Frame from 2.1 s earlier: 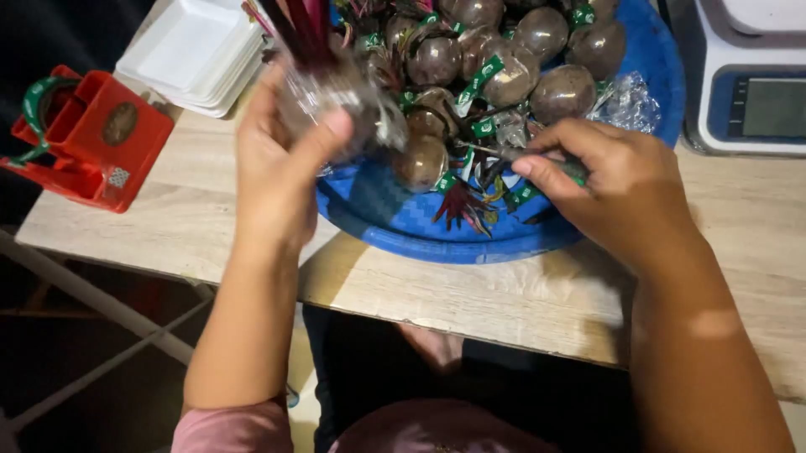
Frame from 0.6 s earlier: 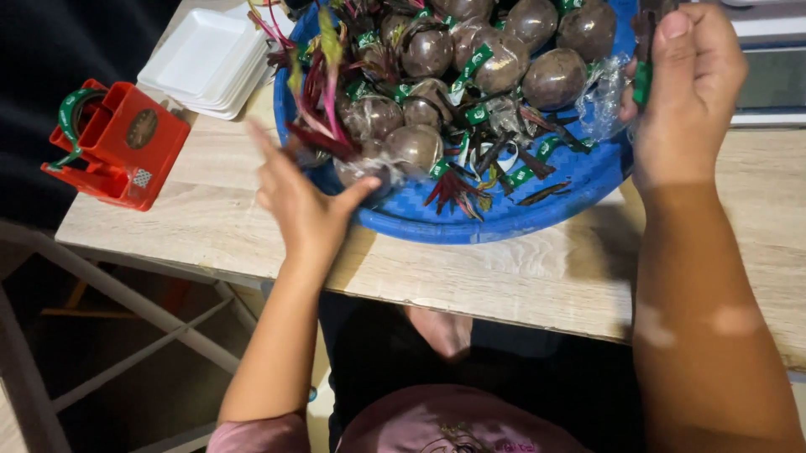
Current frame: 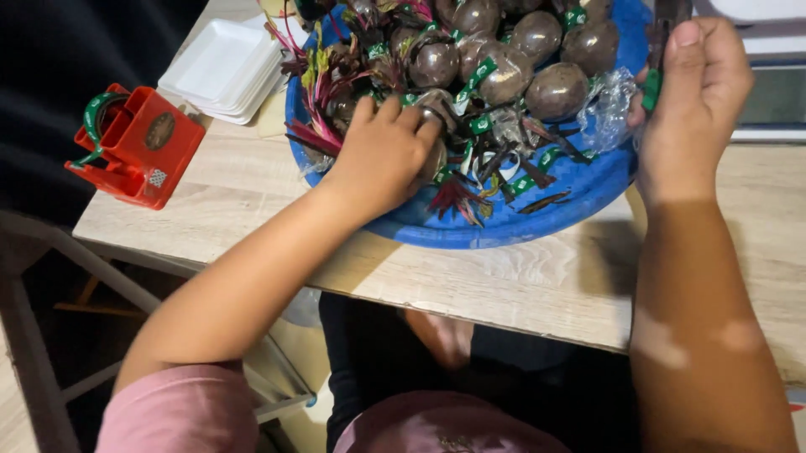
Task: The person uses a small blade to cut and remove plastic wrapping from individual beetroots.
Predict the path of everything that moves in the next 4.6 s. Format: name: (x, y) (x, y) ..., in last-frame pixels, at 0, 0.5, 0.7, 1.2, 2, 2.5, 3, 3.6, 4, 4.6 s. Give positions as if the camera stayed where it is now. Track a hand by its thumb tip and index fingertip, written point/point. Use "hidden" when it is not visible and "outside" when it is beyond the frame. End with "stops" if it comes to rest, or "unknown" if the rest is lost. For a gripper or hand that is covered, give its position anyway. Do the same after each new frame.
utility knife with clear and green handle: (659, 50) (693, 35) (696, 27) outside outside outside outside (536, 79) (526, 97) (483, 141)
small wrapped beetroot with green tape: (429, 157) (422, 163) (441, 111) (493, 133) (457, 100) (451, 95) (459, 167) (444, 190) (436, 170) (436, 170)
large plastic-wrapped beetroot: (557, 92) (557, 92) (557, 92) (557, 92) (557, 92) (557, 92) (557, 92) (557, 92) (557, 92) (496, 115)
left hand: (421, 168)/(432, 120) (405, 202)/(426, 126) (457, 155)/(444, 81) (499, 137)/(492, 93) (477, 114)/(453, 65) (448, 82)/(448, 64) (450, 200)/(478, 138) (435, 215)/(463, 168) (449, 144)/(435, 157) (430, 56)/(464, 114)
right hand: (686, 25)/(673, 54) (715, 19)/(691, 48) (716, 20)/(692, 43) outside (594, 12)/(590, 6) outside outside (530, 110)/(531, 33) (541, 128)/(521, 63) (488, 116)/(470, 101)

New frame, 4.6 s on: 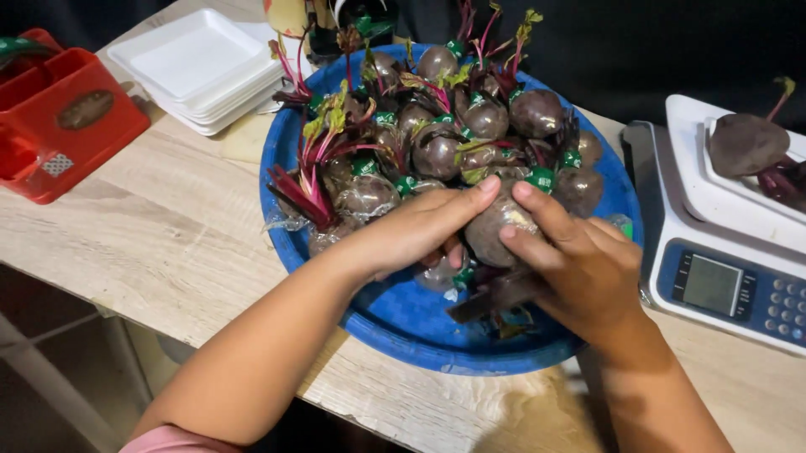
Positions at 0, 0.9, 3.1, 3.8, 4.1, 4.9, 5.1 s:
utility knife with clear and green handle: (523, 287) (665, 323) (699, 401) (699, 401) (658, 389) (640, 257) (614, 171)
large plastic-wrapped beetroot: (501, 229) (453, 139) (406, 122) (404, 125) (430, 126) (481, 196) (470, 197)
strip of green tape: (540, 180) (484, 85) hidden hidden (459, 60) (509, 158) (492, 148)
left hand: (494, 183)/(495, 239) (414, 125)/(450, 144) (428, 167)/(462, 153) (394, 130)/(439, 114) (395, 124)/(463, 125) (490, 201)/(490, 177) (445, 169)/(499, 189)
right hand: (516, 247)/(508, 230) (652, 354)/(667, 302) unknown

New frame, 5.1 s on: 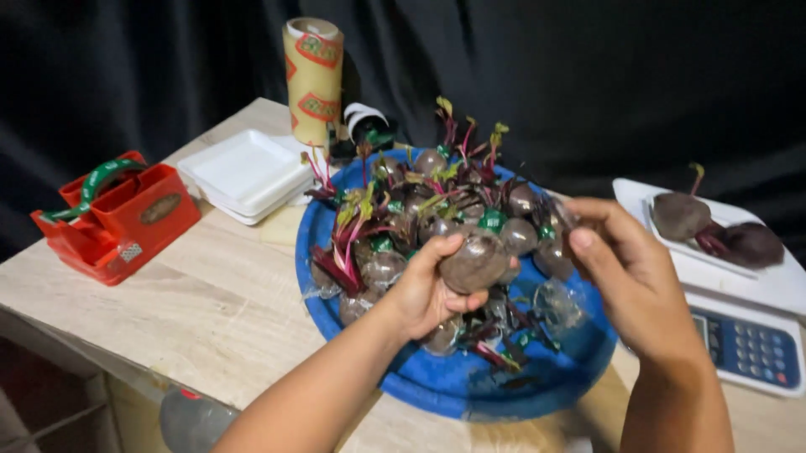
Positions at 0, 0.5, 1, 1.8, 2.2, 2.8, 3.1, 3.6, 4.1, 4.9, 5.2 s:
utility knife with clear and green handle: (570, 230) (579, 239) (581, 242) (581, 240) (582, 239) (571, 239) (569, 245) (567, 251) (571, 242) (634, 231) (624, 241)
large plastic-wrapped beetroot: (475, 260) (484, 275) (484, 264) (497, 268) (489, 251) (476, 248) (467, 249) (414, 237) (439, 250) (497, 278) (499, 274)
strip of green tape: (492, 221) (502, 239) (507, 236) (518, 232) (518, 226) (507, 226) (495, 226) (500, 222) (494, 234) (549, 265) (545, 268)
left hand: (461, 237)/(500, 250) (466, 259)/(501, 271) (455, 227)/(499, 262) (477, 237)/(499, 250) (501, 267)/(484, 239) (457, 227)/(488, 247) (445, 219)/(490, 241) (397, 202)/(428, 217) unknown
right hand: (579, 233)/(562, 210) (518, 247)/(526, 240) (524, 244)/(524, 244) (534, 240)/(534, 240) (531, 236)/(528, 238) (527, 238)/(525, 241) (528, 238)/(524, 240) (517, 239)/(516, 244) (515, 235)/(511, 235) (570, 240)/(565, 226) (559, 259)/(558, 233)

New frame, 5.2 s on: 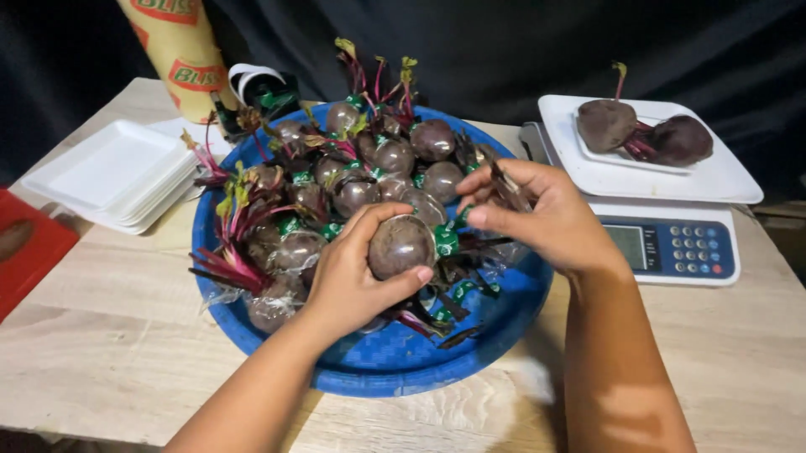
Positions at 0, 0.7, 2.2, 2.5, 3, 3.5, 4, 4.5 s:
utility knife with clear and green handle: (511, 193) (456, 225) (536, 168) (540, 162) (538, 161) (521, 176) (489, 198) (487, 190)
large plastic-wrapped beetroot: (402, 249) (348, 215) (365, 217) (364, 213) (369, 215) (381, 220) stops
strip of green tape: (451, 232) (294, 233) (417, 195) (435, 236) (378, 195) (395, 203) (394, 257) (386, 282)
left hand: (427, 276)/(410, 210) (334, 193)/(347, 198) (375, 231)/(351, 181) (389, 238)/(358, 180) (390, 233)/(368, 190) (397, 245)/(372, 187) (405, 251)/(369, 191) (402, 251)/(371, 192)
right hand: (463, 218)/(460, 187) (440, 249)/(429, 226) (508, 183)/(524, 156) (508, 167)/(525, 180) (499, 164)/(512, 159) (502, 200)/(508, 192) (489, 222)/(485, 201) (463, 211)/(475, 191)

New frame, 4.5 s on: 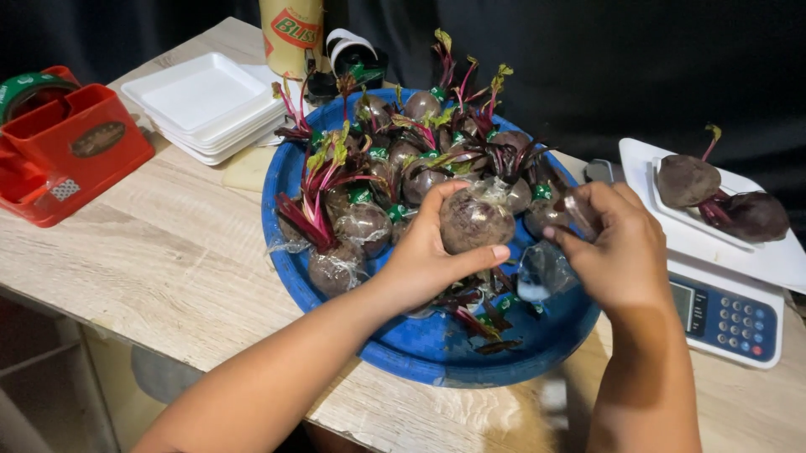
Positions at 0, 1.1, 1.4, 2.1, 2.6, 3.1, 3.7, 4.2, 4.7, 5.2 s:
utility knife with clear and green handle: (581, 216) (573, 200) (553, 219) (562, 215) (554, 216) (585, 207) (596, 202) (582, 214) (591, 210) (569, 213)
large plastic-wrapped beetroot: (477, 219) (481, 221) (474, 224) (464, 209) (475, 221) (463, 207) (469, 217) (476, 222) stops
strip of green tape: (533, 279) (512, 270) stops
left hand: (501, 253)/(472, 188) (519, 260)/(484, 188) (493, 256)/(468, 185) (498, 239)/(454, 172) (497, 256)/(468, 184) (493, 237)/(457, 170) (471, 226)/(478, 201) (473, 229)/(477, 192) (482, 242)/(476, 183) (496, 254)/(478, 184)
right hand: (548, 230)/(568, 215) (535, 196)/(534, 201) (510, 202)/(523, 207) (536, 202)/(534, 202) (529, 204)/(533, 203) (563, 200)/(562, 199) (564, 188)/(566, 188) (531, 204)/(541, 190) (542, 207)/(543, 204) (531, 207)/(534, 203)

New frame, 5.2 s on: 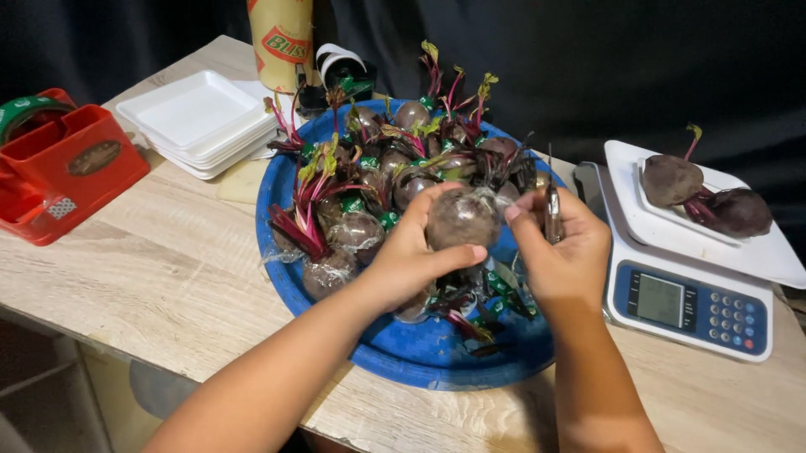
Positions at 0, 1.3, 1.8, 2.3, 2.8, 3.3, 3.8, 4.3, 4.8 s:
utility knife with clear and green handle: (552, 214) (538, 230) (512, 235) (515, 234) (496, 241) (489, 257) (547, 226) (533, 222) (547, 223)
large plastic-wrapped beetroot: (462, 221) (462, 222) (458, 220) (455, 218) (436, 201) (440, 194) (449, 210) (452, 213) (446, 205)
left hand: (482, 256)/(464, 188) (493, 265)/(464, 186) (489, 260)/(459, 184) (487, 253)/(455, 184) (473, 234)/(431, 170) (431, 215)/(430, 172) (455, 232)/(443, 178) (459, 219)/(445, 175) (432, 204)/(435, 170)
right hand: (514, 209)/(517, 205) (503, 217)/(505, 203) (504, 233)/(501, 216) (492, 220)/(494, 197) (489, 240)/(484, 221) (472, 269)/(462, 238) (522, 238)/(537, 210) (497, 221)/(502, 222) (524, 244)/(538, 203)

